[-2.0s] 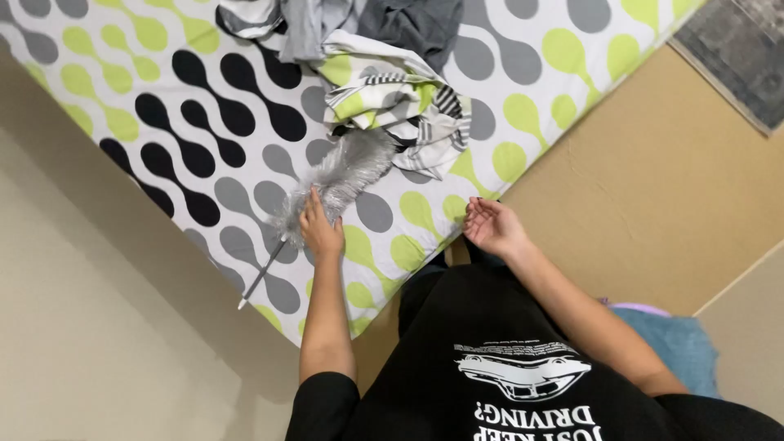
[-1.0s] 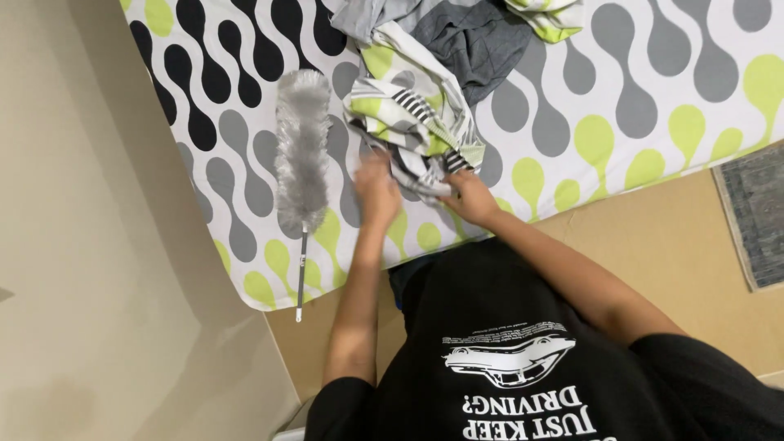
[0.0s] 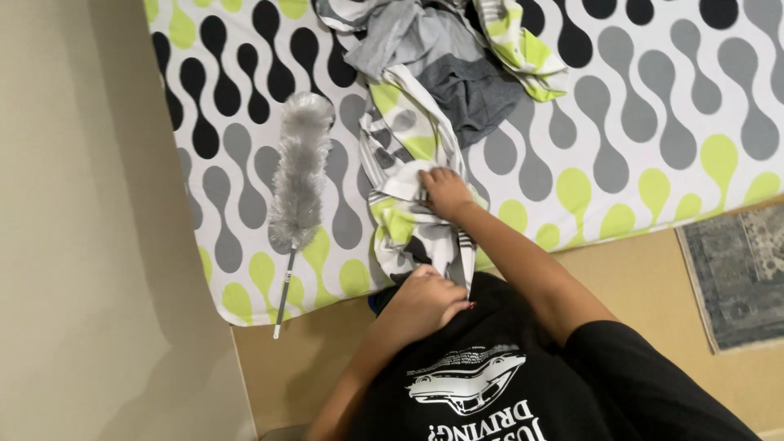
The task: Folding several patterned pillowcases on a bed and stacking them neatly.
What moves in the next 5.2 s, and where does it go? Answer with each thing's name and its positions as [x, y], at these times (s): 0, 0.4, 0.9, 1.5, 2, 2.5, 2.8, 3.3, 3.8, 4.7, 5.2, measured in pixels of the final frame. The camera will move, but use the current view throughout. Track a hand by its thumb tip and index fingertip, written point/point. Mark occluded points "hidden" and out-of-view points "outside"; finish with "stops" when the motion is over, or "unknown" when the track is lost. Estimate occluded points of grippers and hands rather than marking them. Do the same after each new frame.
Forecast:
white pillowcase with green, grey and black pattern and stripes: [419, 196] [412, 180] [398, 162] [399, 218] [405, 92] [444, 178] [443, 117] [443, 188] [431, 66] [432, 190] [456, 138]
left hand: [469, 309]/[457, 305] [331, 287]/[327, 280] [253, 191]/[249, 183] [274, 208]/[269, 207] [130, 93]/[135, 71] [338, 283]/[352, 280] [225, 157]/[227, 136] [369, 303]/[364, 298] [202, 123]/[173, 81] [354, 252]/[363, 255] [360, 245]/[359, 218]
right hand: [426, 200]/[422, 171] [527, 70]/[523, 74] [551, 105]/[551, 102] [504, 255]/[515, 246] [672, 34]/[696, 22] [552, 285]/[544, 284] [701, 81]/[707, 19] [523, 309]/[508, 292] [678, 77]/[730, 19] [540, 231]/[531, 205] [556, 218]/[557, 191]

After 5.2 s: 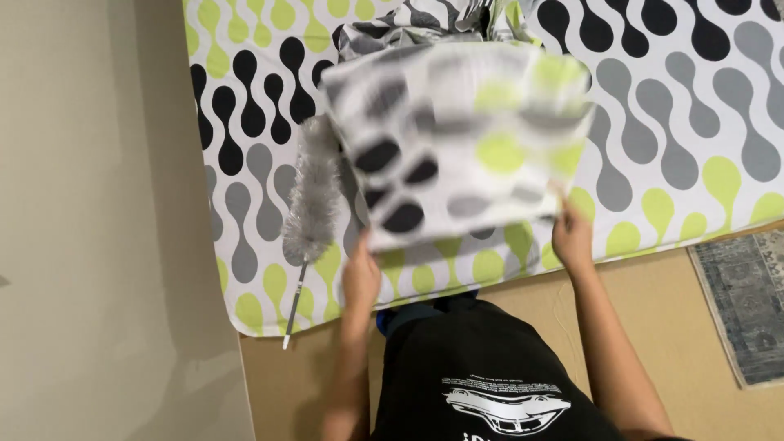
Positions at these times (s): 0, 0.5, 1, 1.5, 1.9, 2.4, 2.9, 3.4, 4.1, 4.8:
white pillowcase with green, grey and black pattern and stripes: [456, 147] [444, 191] [465, 215] [478, 163] [492, 154] [492, 150] [482, 165] [469, 171] [452, 179] [451, 184]
left hand: [369, 256]/[366, 230] [339, 228]/[354, 204] [382, 308]/[390, 296] [402, 197]/[416, 176] [460, 236]/[471, 223] [415, 141]/[412, 138] [432, 188]/[424, 182] [422, 198]/[413, 188] [380, 187]/[375, 183] [446, 168]/[439, 152]
right hand: [560, 217]/[558, 191] [567, 218]/[553, 191] [584, 269]/[560, 246] [470, 142]/[462, 137] [414, 118]/[423, 113] [439, 153]/[435, 150] [462, 157]/[451, 156] [448, 181]/[439, 181] [431, 199]/[431, 191] [482, 171]/[487, 162]

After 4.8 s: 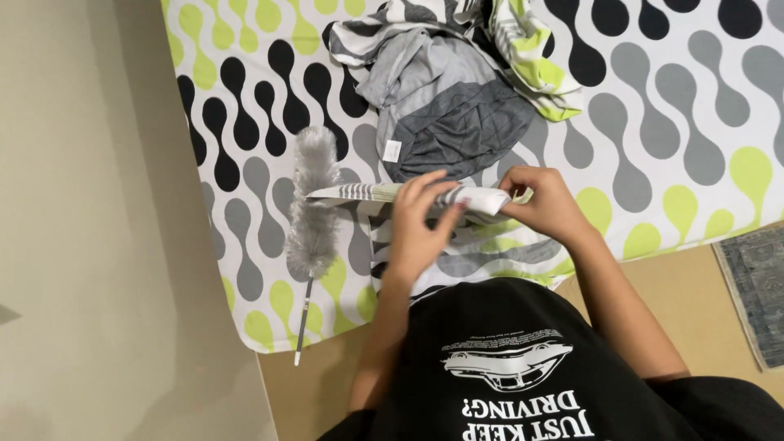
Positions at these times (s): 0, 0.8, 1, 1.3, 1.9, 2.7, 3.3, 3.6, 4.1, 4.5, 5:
white pillowcase with green, grey and black pattern and stripes: [466, 220] [463, 233] [466, 235] [466, 238] [469, 232] [469, 236] [472, 227] [487, 208] [478, 222] [466, 242] [476, 100]
left hand: [462, 206]/[455, 187] [490, 255]/[466, 223] [472, 232]/[467, 213] [455, 226]/[458, 218] [429, 215]/[443, 209] [439, 223]/[450, 214] [482, 233]/[473, 207] [446, 220]/[437, 193] [321, 174]/[325, 165] [361, 271]/[357, 259] outside
right hand: [499, 206]/[506, 196] [478, 234]/[463, 228] [476, 219]/[467, 219] [474, 230]/[469, 223] [482, 192]/[477, 195] [474, 242]/[476, 228] [508, 204]/[513, 202] [600, 158]/[596, 153] [652, 140]/[674, 127] [550, 273]/[548, 274] outside

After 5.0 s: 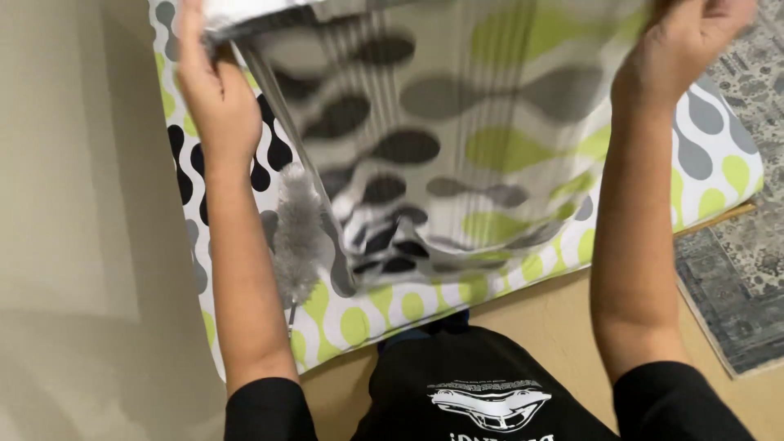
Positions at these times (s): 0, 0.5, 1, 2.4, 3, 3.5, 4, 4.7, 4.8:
white pillowcase with green, grey and black pattern and stripes: [435, 141] [482, 291] [457, 167] [472, 249] [454, 250] [438, 266] [432, 242] [428, 237] [428, 236]
left hand: [240, 76]/[228, 6] [363, 337]/[362, 341] [346, 237]/[347, 209] [436, 298]/[436, 298] [396, 291]/[384, 297] [341, 279]/[334, 290] [306, 236]/[302, 221] [272, 191]/[269, 178] [268, 186]/[268, 180]
right hand: outside/[680, 11] [546, 293]/[545, 294] [549, 194]/[550, 178] [453, 290]/[445, 285] [474, 211]/[462, 204] [500, 221]/[511, 214] [548, 135]/[538, 135] [579, 107]/[580, 95] [583, 103]/[577, 99]

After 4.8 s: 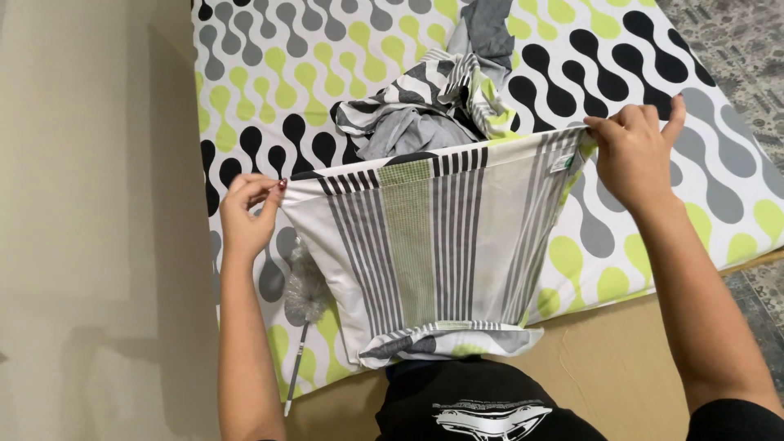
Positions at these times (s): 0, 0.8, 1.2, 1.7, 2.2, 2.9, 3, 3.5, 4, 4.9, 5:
white pillowcase with green, grey and black pattern and stripes: [435, 251] [450, 211] [444, 211] [443, 209] [434, 46] [442, 270] [447, 279] [456, 276] [455, 253] [441, 209] [441, 236]
left hand: [282, 187]/[282, 182] [202, 179]/[190, 160] [227, 192]/[216, 170] [281, 172]/[282, 167] [109, 18]/outside [373, 417]/[364, 420] [374, 424]/[367, 429] [374, 327]/[354, 322] [352, 305]/[359, 304] [282, 295]/[276, 284] [328, 341]/[327, 335]
right hand: [597, 133]/[591, 128] [711, 64]/[685, 73] [640, 96]/[655, 78] [635, 83]/[618, 45] outside [573, 380]/[577, 385] [577, 394]/[581, 398] [550, 281]/[563, 265] [582, 250]/[583, 252] [622, 210]/[624, 201] [601, 258]/[599, 252]

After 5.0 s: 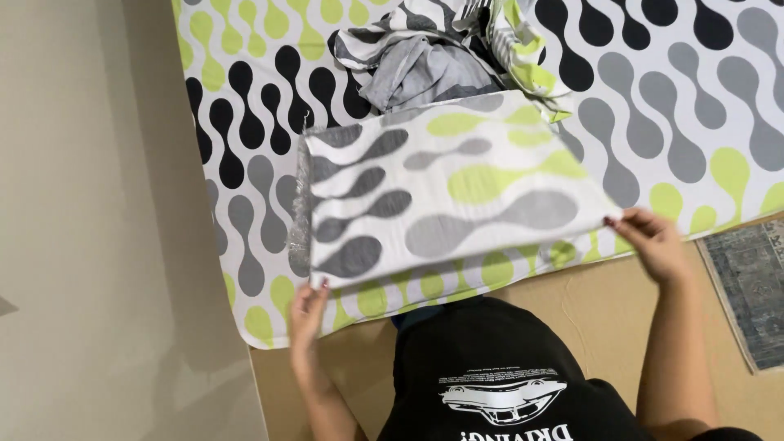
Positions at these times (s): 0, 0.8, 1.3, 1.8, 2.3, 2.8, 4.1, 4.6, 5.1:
white pillowcase with green, grey and black pattern and stripes: [447, 190] [474, 256] [463, 272] [470, 253] [469, 247] [465, 240] [451, 274] [448, 324] [423, 408]
left hand: [325, 290]/[324, 284] [375, 333]/[373, 344] [358, 345]/[357, 344] [375, 235]/[367, 228] [368, 212]/[365, 213] [378, 221]/[369, 223] [364, 322]/[359, 315] [308, 315]/[314, 305] [229, 393]/[233, 384]
right hand: [617, 225]/[617, 218] [593, 292]/[590, 296] [582, 325]/[578, 328] [569, 209]/[581, 204] [563, 187]/[568, 190] [470, 236]/[472, 215] [444, 287]/[434, 279] [537, 354]/[530, 333] unknown

